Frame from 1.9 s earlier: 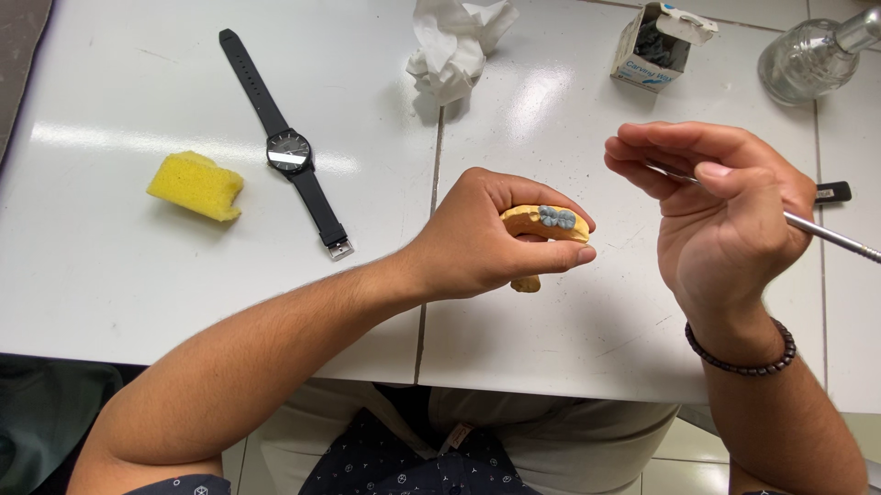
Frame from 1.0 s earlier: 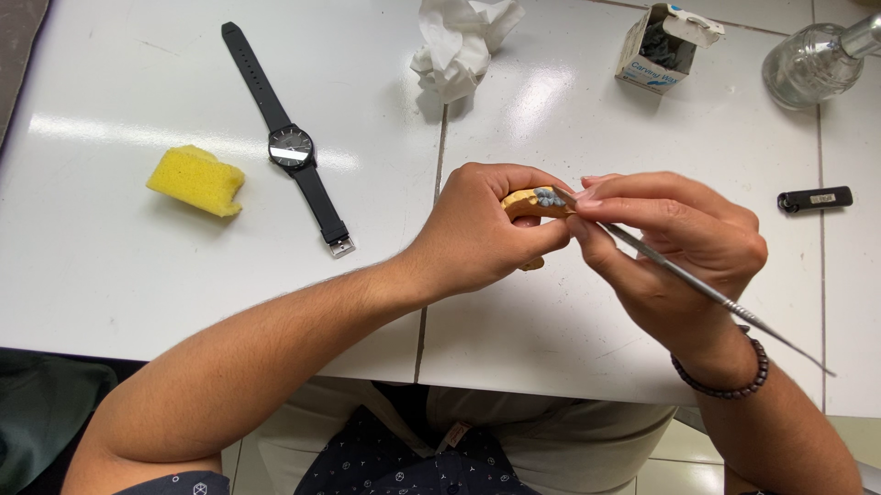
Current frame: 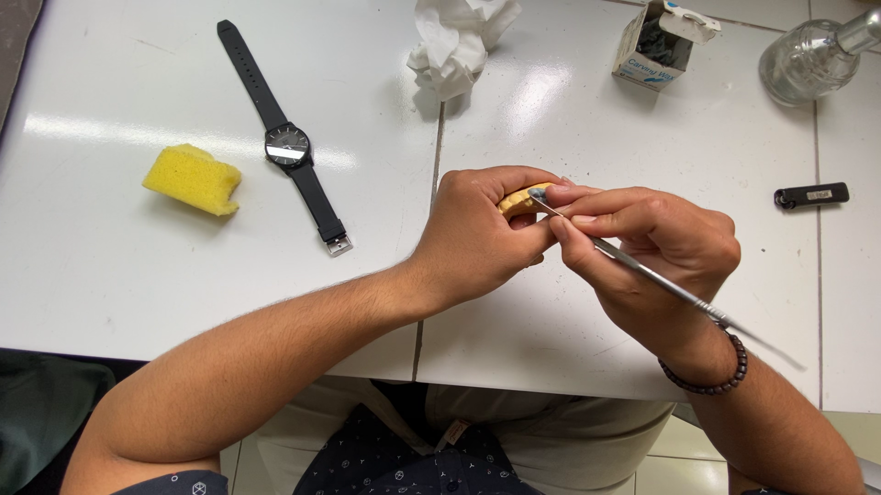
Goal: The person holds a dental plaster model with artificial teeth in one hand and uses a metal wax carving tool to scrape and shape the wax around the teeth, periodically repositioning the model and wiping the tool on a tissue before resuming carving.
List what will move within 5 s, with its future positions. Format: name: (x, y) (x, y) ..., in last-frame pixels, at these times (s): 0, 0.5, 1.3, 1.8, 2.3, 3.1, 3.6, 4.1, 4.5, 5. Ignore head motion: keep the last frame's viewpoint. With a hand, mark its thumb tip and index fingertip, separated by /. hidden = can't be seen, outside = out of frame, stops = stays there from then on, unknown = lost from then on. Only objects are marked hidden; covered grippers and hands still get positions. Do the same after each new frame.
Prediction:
yellow dental model with blue wax teeth: (526, 201) (525, 201) (547, 229) (538, 202) (540, 212) (536, 237) (545, 205) (531, 230) (529, 227) (563, 196)
metal wax carving tool: (663, 281) (665, 285) (787, 242) (727, 271) (717, 303) (713, 275) (712, 303) (696, 318) (689, 331) (704, 318)
left hand: (561, 220)/(570, 197) (558, 222)/(570, 197) (570, 260)/(572, 247) (569, 213)/(561, 181) (569, 209)/(562, 179) (567, 270)/(537, 243) (586, 230)/(563, 196) (585, 264)/(549, 219) (584, 236)/(542, 205) (578, 219)/(590, 139)
right hand: (559, 218)/(582, 225) (562, 219)/(586, 230) (710, 176)/(665, 143) (623, 206)/(624, 200) (601, 231)/(634, 229) (588, 227)/(598, 212) (590, 224)/(625, 211) (565, 245)/(594, 239) (567, 241)/(598, 253) (591, 215)/(625, 225)

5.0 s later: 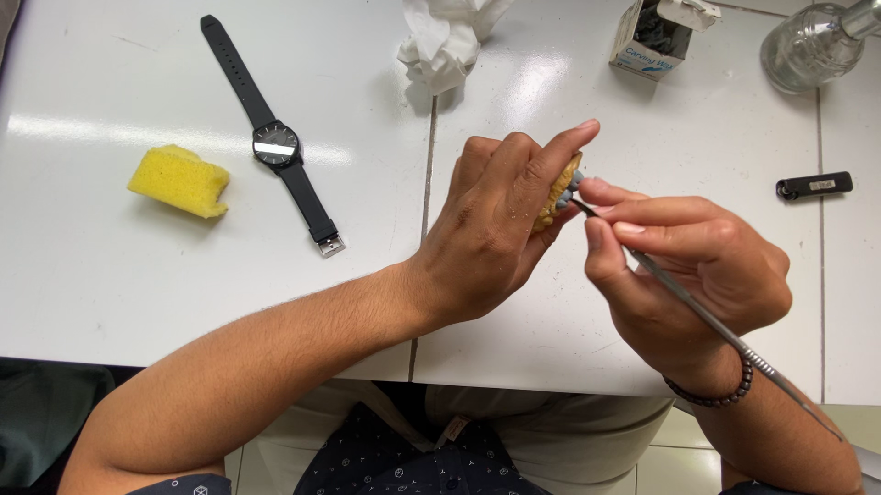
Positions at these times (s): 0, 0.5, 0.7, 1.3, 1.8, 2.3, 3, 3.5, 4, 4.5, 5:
yellow dental model with blue wax teeth: (560, 191) (559, 203) (554, 202) (550, 200) (550, 201) (550, 203) (550, 202) (550, 202) (550, 202) (544, 214) (540, 254)
metal wax carving tool: (705, 315) (691, 331) (694, 321) (688, 324) (687, 323) (685, 324) (684, 326) (681, 328) (680, 328) (763, 301) (814, 268)
left hand: (576, 214)/(586, 132) (559, 212)/(582, 135) (561, 198)/(574, 133) (548, 198)/(569, 140) (550, 200)/(569, 140) (550, 201)/(569, 141) (556, 204)/(569, 138) (559, 205)/(569, 139) (557, 205)/(569, 140) (586, 232)/(584, 193) (579, 290)/(566, 265)
right hand: (588, 211)/(623, 221) (580, 227)/(619, 241) (577, 221)/(614, 235) (571, 221)/(607, 240) (571, 222)/(605, 237) (569, 219)/(605, 237) (566, 228)/(603, 241) (565, 227)/(601, 240) (564, 226)/(600, 241) (671, 200)/(696, 204) (748, 195)/(682, 171)

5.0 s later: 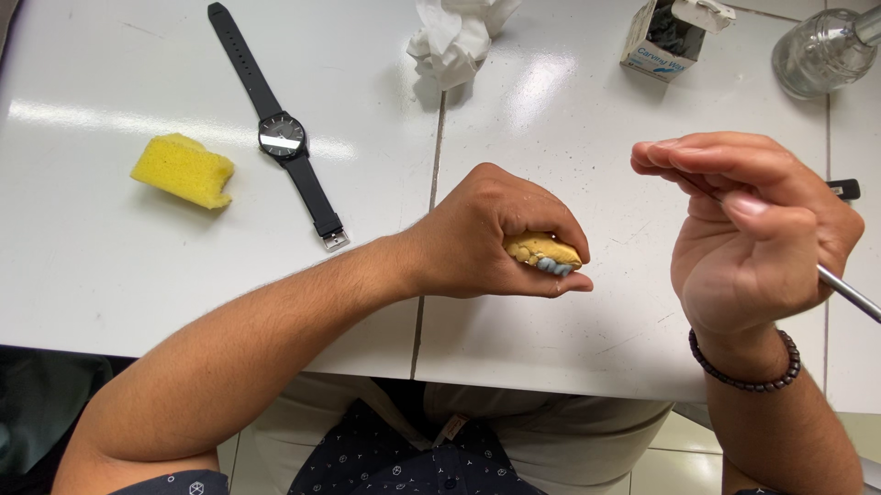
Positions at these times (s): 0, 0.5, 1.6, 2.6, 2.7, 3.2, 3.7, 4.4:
yellow dental model with blue wax teeth: (545, 254) (556, 192) stops
metal wax carving tool: (823, 275) (697, 269) (713, 304) (715, 318) stops
left hand: (584, 291)/(571, 266) (582, 215)/(591, 150) (563, 202)/(576, 127) (570, 211)/(587, 142) (569, 210)/(585, 141) (563, 208)/(584, 141) stops
right hand: (758, 199)/(691, 174) (613, 200)/(630, 180) (595, 209)/(624, 234) (598, 212)/(627, 237) (597, 212)/(628, 240) (593, 213)/(626, 243) (598, 211)/(628, 237) (599, 209)/(626, 234)

